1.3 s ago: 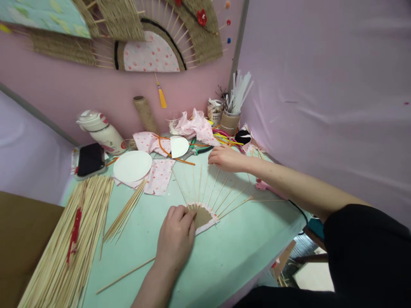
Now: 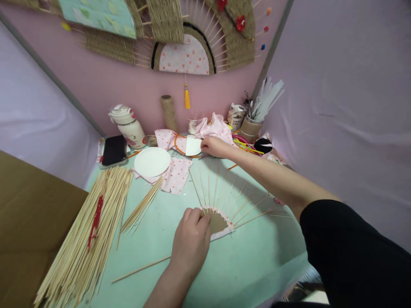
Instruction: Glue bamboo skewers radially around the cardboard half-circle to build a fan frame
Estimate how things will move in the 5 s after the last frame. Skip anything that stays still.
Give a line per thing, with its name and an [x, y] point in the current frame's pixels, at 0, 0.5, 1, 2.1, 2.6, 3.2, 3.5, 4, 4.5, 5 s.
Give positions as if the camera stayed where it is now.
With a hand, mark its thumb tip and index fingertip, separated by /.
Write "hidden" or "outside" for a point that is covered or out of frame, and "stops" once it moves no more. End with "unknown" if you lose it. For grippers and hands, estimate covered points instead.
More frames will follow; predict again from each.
right hand: [204, 149]/[202, 150] [235, 158]/[231, 161] [226, 165]/[219, 167] [227, 164]/[218, 167] [227, 163]/[217, 167] [226, 164]/[218, 168] [226, 164]/[217, 167] [226, 164]/[217, 168] [228, 162]/[217, 164] [227, 161]/[217, 163]

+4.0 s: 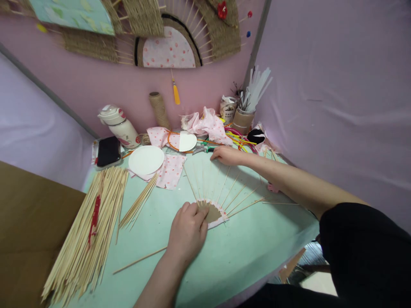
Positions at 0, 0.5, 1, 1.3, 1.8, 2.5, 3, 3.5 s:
pink hot glue gun: [273, 188] [273, 188] [273, 188] [273, 188] [273, 188] [291, 190] [311, 192] [362, 228]
left hand: [200, 217]/[209, 209] [199, 217]/[207, 212] [194, 214]/[203, 210] [194, 213]/[202, 210] [194, 211]/[201, 207] [194, 209]/[199, 205] [193, 208]/[198, 205] [191, 211]/[193, 206]
right hand: [219, 157]/[211, 162] [220, 155]/[211, 158] [219, 154]/[210, 157] [221, 152]/[212, 155] [284, 172]/[275, 167] [283, 188]/[283, 183] [299, 188]/[295, 181] [327, 221]/[304, 220]

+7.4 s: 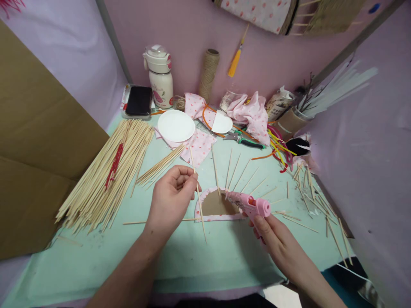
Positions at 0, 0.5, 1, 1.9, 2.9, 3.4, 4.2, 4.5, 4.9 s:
pink hot glue gun: hidden [253, 209] [323, 214] [327, 218] [327, 219] [387, 231] hidden hidden hidden
bamboo skewer: [198, 193] [199, 196] [213, 205] [218, 172] hidden [231, 169] [221, 169] stops
left hand: [197, 174]/[195, 179] [199, 174]/[196, 178] [214, 173]/[208, 175] [228, 157]/[221, 152] unknown

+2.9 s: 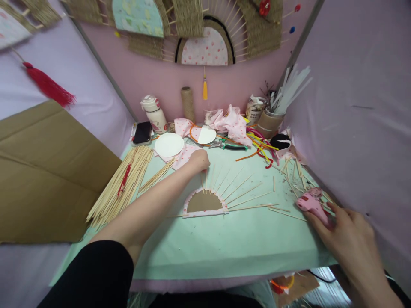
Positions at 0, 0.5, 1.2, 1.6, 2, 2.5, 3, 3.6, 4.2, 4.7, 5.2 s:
pink hot glue gun: [313, 206] [316, 197] hidden hidden hidden hidden hidden hidden hidden hidden hidden
right hand: [310, 209]/[323, 201] [291, 188]/[287, 170] [206, 168]/[205, 154] [205, 168]/[204, 153] [201, 160]/[206, 155] [204, 162]/[207, 155] [203, 161]/[208, 155] [204, 162]/[208, 155] stops

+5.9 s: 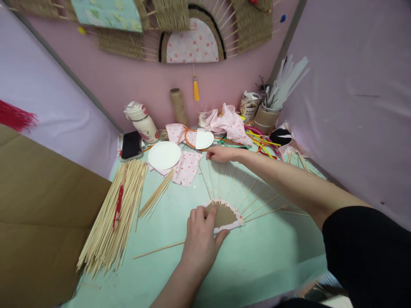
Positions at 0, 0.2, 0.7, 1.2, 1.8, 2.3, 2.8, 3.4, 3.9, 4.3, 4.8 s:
green-handled cutters: [226, 143] [226, 143] [226, 143] [226, 143] [226, 143] [226, 143] [226, 143] [226, 143] [226, 143] [224, 146] [219, 148]
right hand: [214, 160]/[207, 161] [216, 160]/[207, 161] [216, 160]/[207, 161] [217, 159]/[206, 159] [216, 159]/[206, 161] [220, 153]/[211, 151] [240, 153]/[229, 146] [244, 186]/[235, 180] [243, 163]/[237, 159] [232, 149]/[228, 149] [227, 153]/[225, 153]

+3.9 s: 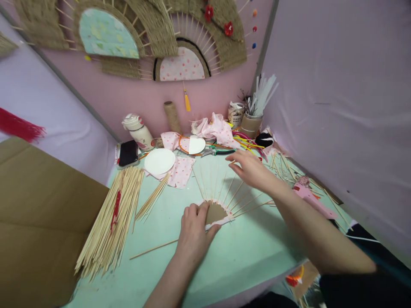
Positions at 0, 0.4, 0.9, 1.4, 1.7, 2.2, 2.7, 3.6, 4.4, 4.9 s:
green-handled cutters: [216, 151] [215, 151] [210, 153] [209, 155] [209, 154] [209, 154] [210, 156] [217, 154] stops
bamboo skewer: [198, 183] [198, 183] [198, 183] [198, 183] [198, 183] [198, 183] [198, 183] [203, 193] [200, 193] [194, 203]
left hand: [213, 222]/[210, 204] [213, 224]/[210, 205] [213, 224]/[210, 204] [214, 224]/[210, 204] [213, 224]/[210, 204] [214, 225]/[208, 204] [207, 216]/[206, 210] [215, 176]/[209, 171] [199, 171]/[198, 177] [197, 199]/[196, 205]
right hand: [229, 164]/[224, 161] [221, 153]/[218, 153] [218, 157]/[216, 157] [218, 158]/[215, 158] [218, 158]/[215, 157] [220, 157]/[216, 155] [219, 160]/[217, 158] [271, 214]/[263, 207] [314, 199]/[311, 194] [306, 195]/[311, 196]

